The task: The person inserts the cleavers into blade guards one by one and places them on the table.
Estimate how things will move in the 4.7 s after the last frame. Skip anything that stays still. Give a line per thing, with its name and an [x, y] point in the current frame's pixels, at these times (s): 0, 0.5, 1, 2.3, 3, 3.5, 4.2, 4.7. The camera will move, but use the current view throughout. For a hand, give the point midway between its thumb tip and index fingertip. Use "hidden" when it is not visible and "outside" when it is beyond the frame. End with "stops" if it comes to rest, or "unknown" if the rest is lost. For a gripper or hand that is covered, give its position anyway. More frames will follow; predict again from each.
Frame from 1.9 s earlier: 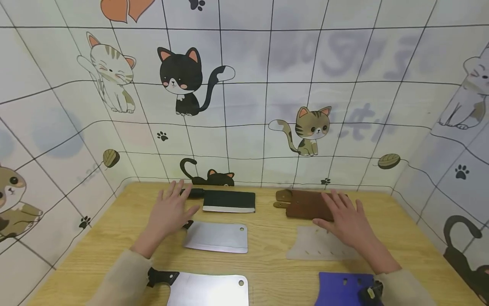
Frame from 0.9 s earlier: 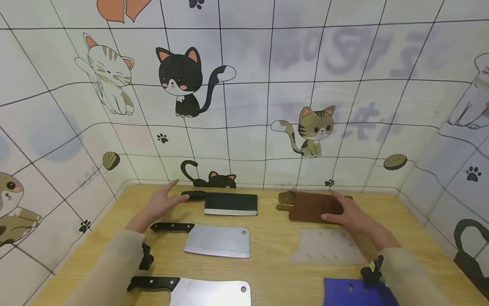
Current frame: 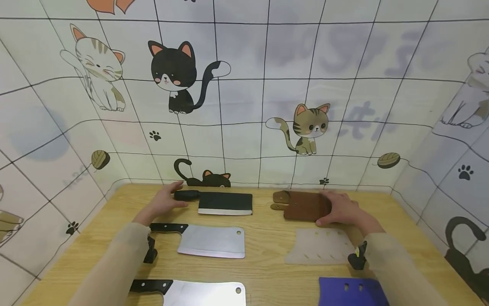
black-bladed cleaver: [216, 202] [216, 202] [216, 202] [217, 203] [223, 198] [230, 200] [240, 201] [246, 199]
brown leather blade guard: [310, 207] [309, 206] [308, 205] [309, 207] [303, 205] [301, 205] [295, 206] [289, 204]
left hand: [189, 193] [190, 195] [191, 194] [196, 197] [200, 193] [208, 193] [218, 193] [226, 193]
right hand: [321, 208] [317, 207] [316, 208] [316, 209] [311, 208] [306, 206] [299, 206] [294, 204]

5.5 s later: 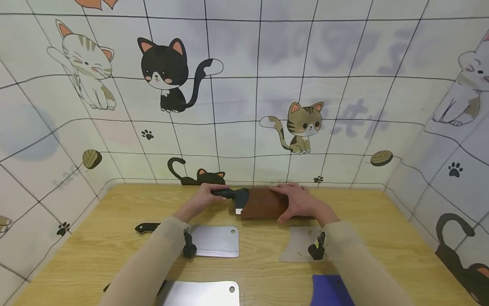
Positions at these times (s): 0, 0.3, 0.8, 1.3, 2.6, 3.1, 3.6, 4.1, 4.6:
silver cleaver with black handle: [203, 240] [203, 240] [203, 240] [203, 240] [203, 240] [203, 240] [193, 245] [194, 247] [195, 250]
translucent white blade guard: [303, 244] [303, 244] [303, 244] [303, 244] [303, 244] [303, 244] [314, 252] [316, 256] [317, 257]
left hand: [231, 193] [235, 194] [236, 195] [234, 196] [167, 214] [158, 223] [160, 229] [163, 230] [164, 234]
right hand: [278, 204] [277, 204] [273, 205] [272, 206] [319, 232] [323, 243] [319, 244] stops

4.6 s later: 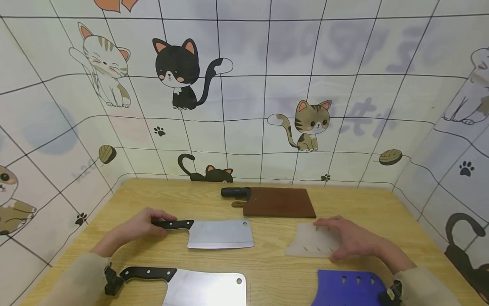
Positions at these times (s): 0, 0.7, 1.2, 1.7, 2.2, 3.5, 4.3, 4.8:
silver cleaver with black handle: [208, 233] [214, 233] [228, 213] [230, 210] [232, 210] [234, 226] [241, 226] [242, 226]
translucent white blade guard: [321, 241] [316, 234] [308, 233] [304, 231] [302, 227] [306, 230] [299, 229] [300, 229]
left hand: [174, 227] [180, 224] [192, 210] [194, 210] [197, 212] [200, 217] [209, 218] [211, 218]
right hand: [324, 242] [320, 235] [311, 234] [308, 232] [306, 230] [311, 230] [305, 229] [305, 228]

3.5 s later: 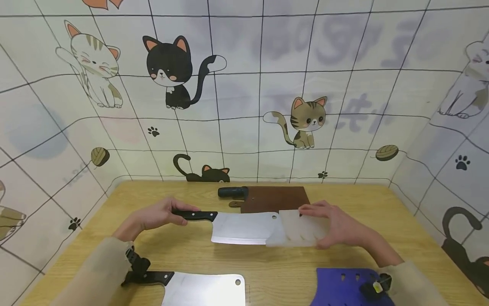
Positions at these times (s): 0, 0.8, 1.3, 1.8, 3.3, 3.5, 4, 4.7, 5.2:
silver cleaver with black handle: [231, 227] [237, 226] [238, 225] [254, 223] [267, 232] [267, 235] [268, 241] stops
translucent white blade guard: [304, 229] [296, 228] [297, 227] [285, 223] [288, 233] [287, 237] stops
left hand: [196, 219] [206, 218] [208, 219] [223, 218] [222, 224] [222, 226] [215, 225] [162, 256] [150, 277]
right hand: [309, 228] [303, 228] [303, 226] [292, 224] [293, 234] [293, 237] [292, 239] [331, 255] [342, 281]

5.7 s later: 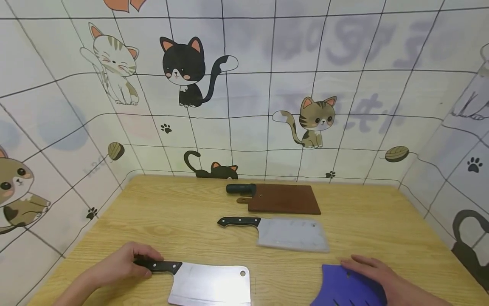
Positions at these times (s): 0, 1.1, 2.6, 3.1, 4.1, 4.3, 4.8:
large silver cleaver with black handle: [196, 282] [210, 257] [233, 229] [236, 235] [236, 253] [239, 259] [241, 255]
blue plastic blade guard: [352, 287] [329, 262] [303, 246] [308, 247] [310, 257] [307, 263] [310, 259]
left hand: [161, 268] [173, 248] [195, 231] [197, 237] [199, 242] [205, 243] [207, 238]
right hand: [353, 286] [334, 265] [313, 252] [318, 252] [317, 262] [315, 267] [318, 265]

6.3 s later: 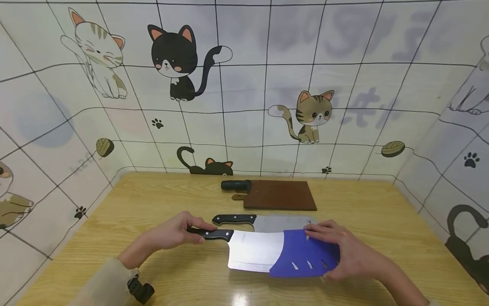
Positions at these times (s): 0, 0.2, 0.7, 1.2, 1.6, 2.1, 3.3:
large silver cleaver with black handle: [251, 249] [258, 250] [262, 248] [263, 247] [264, 248] [264, 251] [265, 261]
blue plastic blade guard: [308, 254] [303, 253] [297, 252] [296, 253] [298, 255] [293, 261] [295, 274]
left hand: [215, 236] [221, 238] [230, 241] [236, 243] [240, 244] [239, 250] [235, 261]
right hand: [315, 256] [311, 256] [306, 254] [304, 254] [304, 257] [300, 263] [303, 277]

